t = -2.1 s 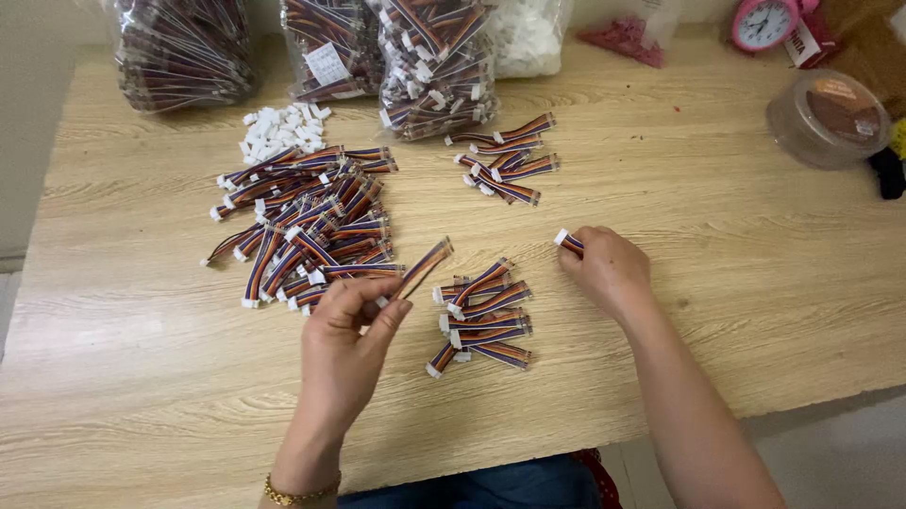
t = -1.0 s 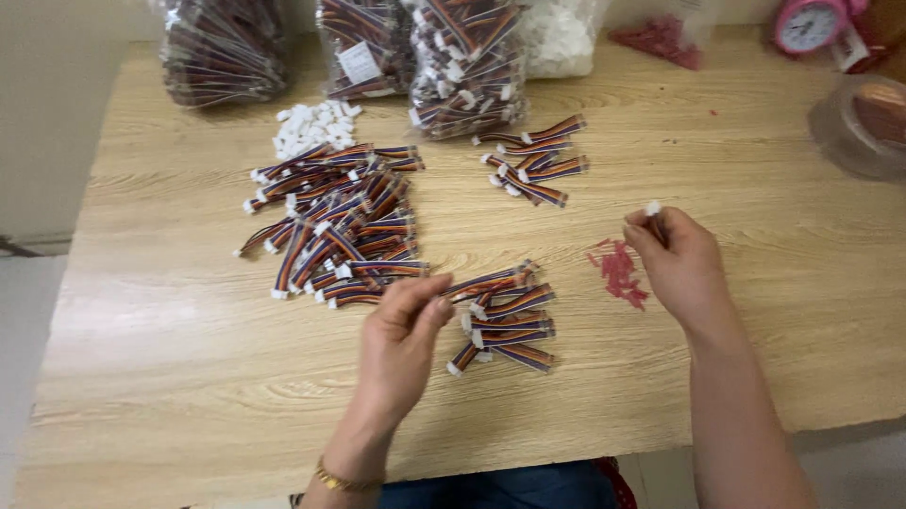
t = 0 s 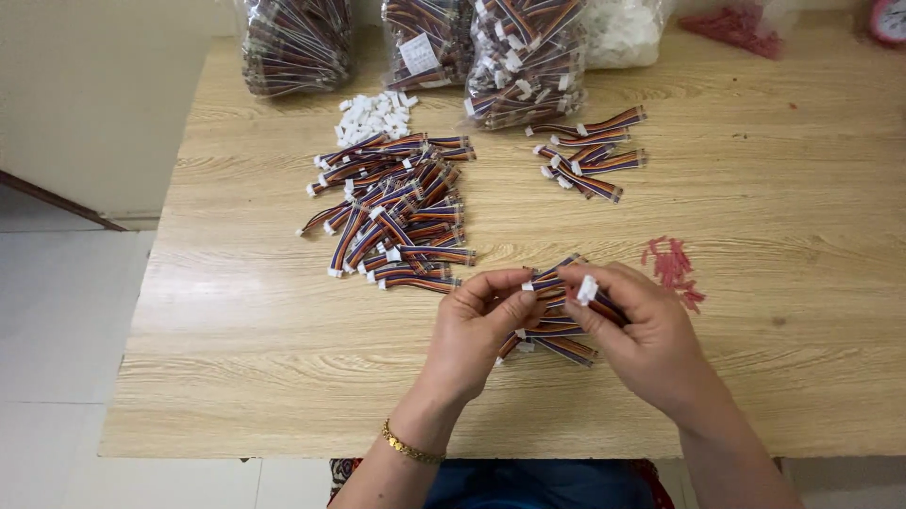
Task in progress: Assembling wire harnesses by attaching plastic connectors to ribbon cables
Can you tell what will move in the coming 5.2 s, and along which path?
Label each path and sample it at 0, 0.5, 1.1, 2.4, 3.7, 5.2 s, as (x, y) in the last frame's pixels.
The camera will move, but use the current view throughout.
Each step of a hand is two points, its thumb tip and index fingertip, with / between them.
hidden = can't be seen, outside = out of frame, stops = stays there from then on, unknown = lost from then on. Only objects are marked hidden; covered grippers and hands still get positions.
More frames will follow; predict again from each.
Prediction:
ribbon cable with white connector: (603, 303) (566, 308) (575, 313) (553, 307) (736, 304) (747, 324)
ribbon cable with white connector: (432, 254) (432, 254) (432, 254) (432, 254) (432, 255) (489, 322)
left hand: (534, 297)/(531, 277) (530, 299)/(521, 272) (538, 305)/(533, 280) (537, 308)/(540, 291) (409, 263)/(396, 237) (448, 340)/(442, 326)
right hand: (565, 308)/(561, 275) (540, 313)/(532, 281) (537, 321)/(537, 294) (556, 309)/(558, 314) (699, 297)/(705, 300) (711, 314)/(722, 339)

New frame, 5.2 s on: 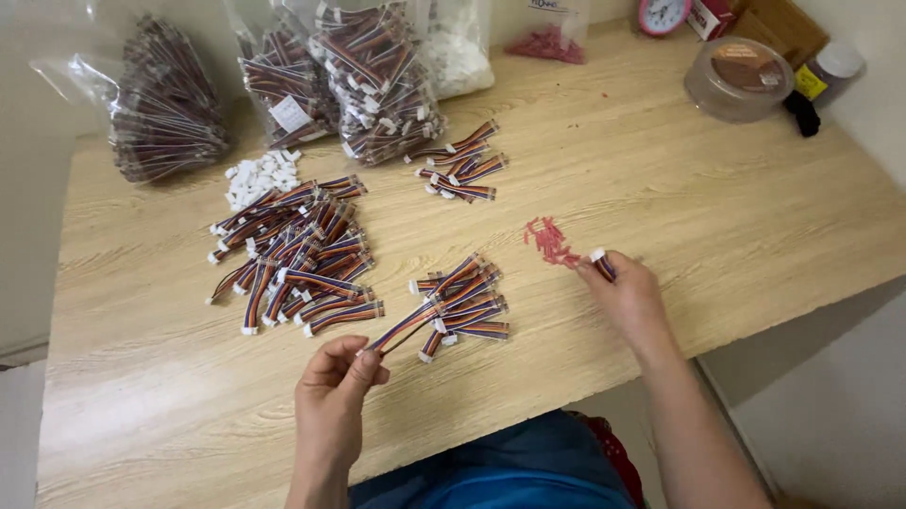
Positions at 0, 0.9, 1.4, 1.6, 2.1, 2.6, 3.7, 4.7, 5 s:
ribbon cable with white connector: (604, 266) (528, 234) (533, 234) (531, 231) (542, 228) (551, 219) (538, 273) (480, 320) (476, 319)
ribbon cable with white connector: (405, 328) (400, 349) (409, 376) (415, 377) (429, 373) (456, 340) (454, 273) (449, 305) (447, 317)
left hand: (372, 355)/(365, 344) (365, 379)/(358, 365) (368, 409)/(363, 393) (373, 409)/(367, 395) (389, 399)/(384, 388) (418, 368)/(414, 356) (420, 300)/(419, 281) (451, 320)/(442, 300) (440, 325)/(431, 303)
right hand: (578, 266)/(593, 283) (512, 241)/(525, 242) (517, 242)/(532, 241) (515, 236)/(526, 237) (528, 242)/(535, 229) (530, 227)/(534, 225) (505, 288)/(500, 271) (454, 334)/(437, 307) (443, 337)/(437, 307)

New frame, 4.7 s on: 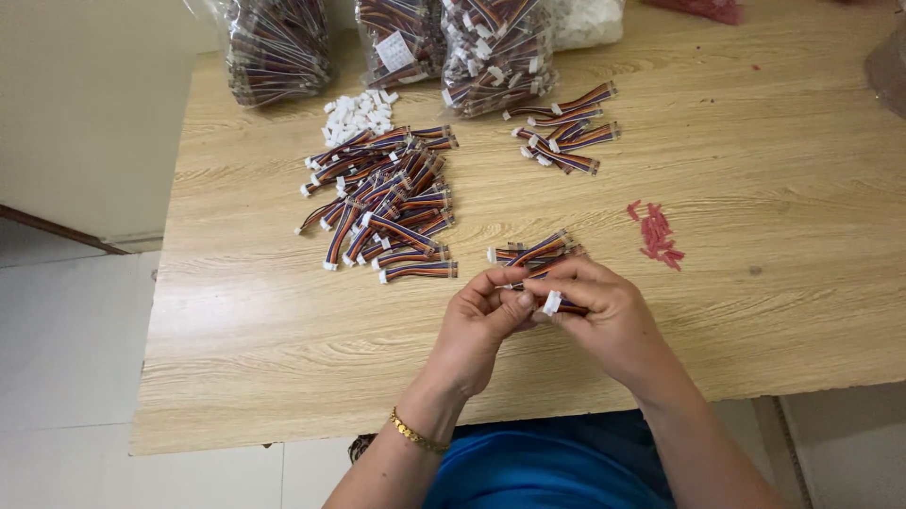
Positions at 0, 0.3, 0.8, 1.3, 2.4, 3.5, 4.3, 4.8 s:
ribbon cable with white connector: (568, 305) (564, 303) (569, 296) (542, 295) (658, 213) (666, 197) (634, 256) (594, 273)
ribbon cable with white connector: (534, 281) (529, 293) (535, 283) (551, 270) (557, 267) (557, 267) hidden hidden
ribbon cable with white connector: (401, 232) (401, 232) (401, 232) (401, 232) (401, 232) (410, 208) (547, 246) (552, 256)
left hand: (533, 297)/(526, 274) (520, 299)/(514, 274) (517, 289)/(515, 271) (517, 297)/(520, 281) (476, 265)/(482, 246) (382, 236)/(382, 224) (516, 271)/(510, 255) (509, 270)/(512, 250)
right hand: (536, 314)/(524, 281) (523, 314)/(523, 282) (535, 314)/(536, 261) (543, 295)/(559, 303) (635, 227)/(651, 218) (632, 210)/(650, 204) (598, 262)/(588, 258) (550, 292)/(549, 274)

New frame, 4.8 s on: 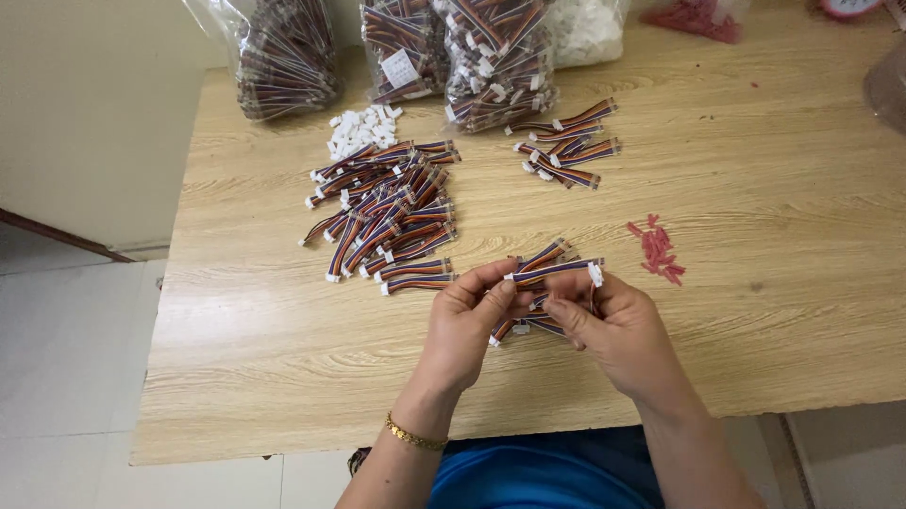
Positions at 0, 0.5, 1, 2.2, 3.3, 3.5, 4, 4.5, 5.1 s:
ribbon cable with white connector: (595, 287) (560, 308) (569, 305) (554, 311) (724, 276) (709, 279) (697, 257) (693, 258) (690, 258)
ribbon cable with white connector: (553, 270) (536, 285) (539, 290) (564, 283) (551, 286) stops
ribbon cable with white connector: (343, 247) (343, 247) (343, 247) (343, 247) (336, 233) (384, 224) (502, 264) stops
left hand: (511, 283)/(514, 263) (522, 296)/(511, 268) (526, 300)/(517, 273) (535, 309)/(540, 297) (324, 262)/(316, 260) (369, 266)/(362, 249) (481, 302)/(479, 279) stops
right hand: (552, 306)/(550, 288) (537, 310)/(529, 277) (537, 311)/(538, 286) (553, 307)/(556, 315) (697, 277)/(710, 289) (682, 279)/(698, 289) (679, 259)/(689, 272) (673, 258)/(690, 275) (668, 265)/(691, 271)

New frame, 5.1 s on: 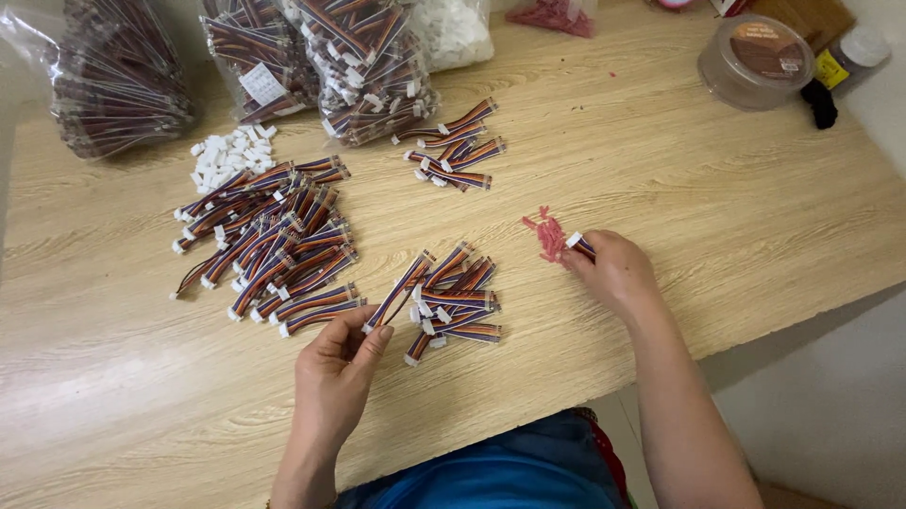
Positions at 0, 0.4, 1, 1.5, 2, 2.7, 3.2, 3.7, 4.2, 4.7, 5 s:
ribbon cable with white connector: (582, 246) (593, 242) (575, 257) (590, 253) (593, 255) (538, 289) (508, 314) (483, 325) (469, 327) (479, 328) (477, 330)
ribbon cable with white connector: (401, 290) (398, 293) (404, 293) (408, 295) (408, 295) (439, 286) (454, 301) (437, 311) (435, 315) (440, 314) (445, 307)
small red plastic clip: hidden hidden hidden hidden (569, 257) (498, 302) (463, 325) (450, 320) hidden hidden hidden
left hand: (386, 333)/(380, 312) (385, 335)/(378, 314) (387, 336)/(383, 316) (391, 339)/(387, 318) (393, 338)/(390, 316) (431, 323)/(418, 301) (438, 322)/(426, 298) (422, 319)/(415, 302) (426, 321)/(418, 300) (442, 327)/(435, 303) (441, 327)/(433, 302)
right hand: (564, 255)/(585, 257) (573, 249)/(589, 256) (561, 264)/(577, 271) (566, 255)/(595, 270) (571, 261)/(593, 266) (507, 301)/(497, 281) (476, 338)/(468, 311) (448, 338)/(442, 306) (441, 334)/(431, 306) (445, 342)/(436, 310) (443, 343)/(440, 317)

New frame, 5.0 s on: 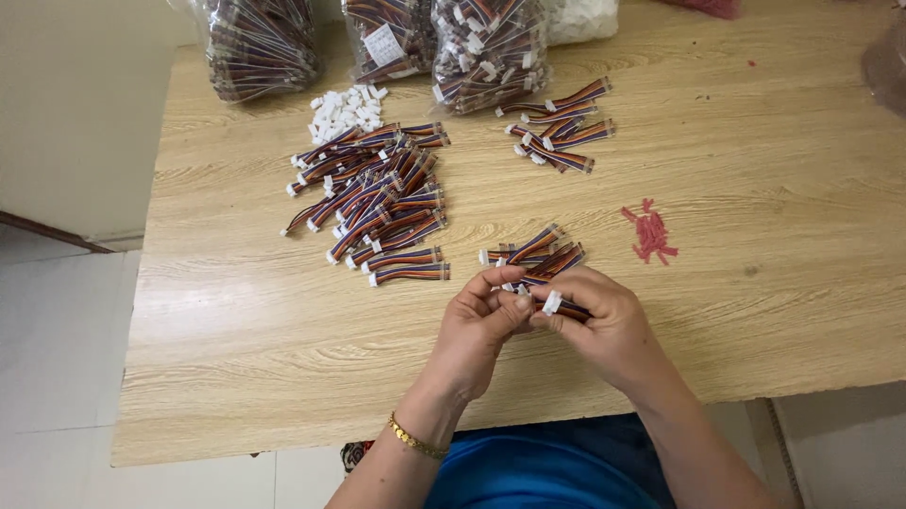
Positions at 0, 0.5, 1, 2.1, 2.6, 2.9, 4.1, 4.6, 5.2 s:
ribbon cable with white connector: (568, 308) (574, 294) (553, 312) (661, 280) (716, 280) (701, 269) (699, 233) (709, 234) (696, 265)
ribbon cable with white connector: (535, 281) (538, 288) (560, 291) (553, 267) stops
ribbon cable with white connector: (409, 273) (409, 273) (409, 273) (409, 273) (409, 273) (413, 282) (455, 271) (466, 262) (515, 259)
left hand: (527, 300)/(520, 275) (509, 288)/(513, 273) (533, 307)/(538, 292) (459, 266)/(465, 248) (374, 278)/(369, 262) (379, 288)/(373, 272) (416, 285)/(414, 275) (433, 292)/(425, 270) (471, 288)/(475, 274)
right hand: (529, 316)/(531, 289) (564, 297)/(561, 289) (552, 312)/(562, 318) (639, 286)/(643, 270) (696, 284)/(699, 281) (672, 272)/(684, 267) (681, 238)/(693, 248) (681, 236)/(699, 250) (678, 268)/(677, 272)

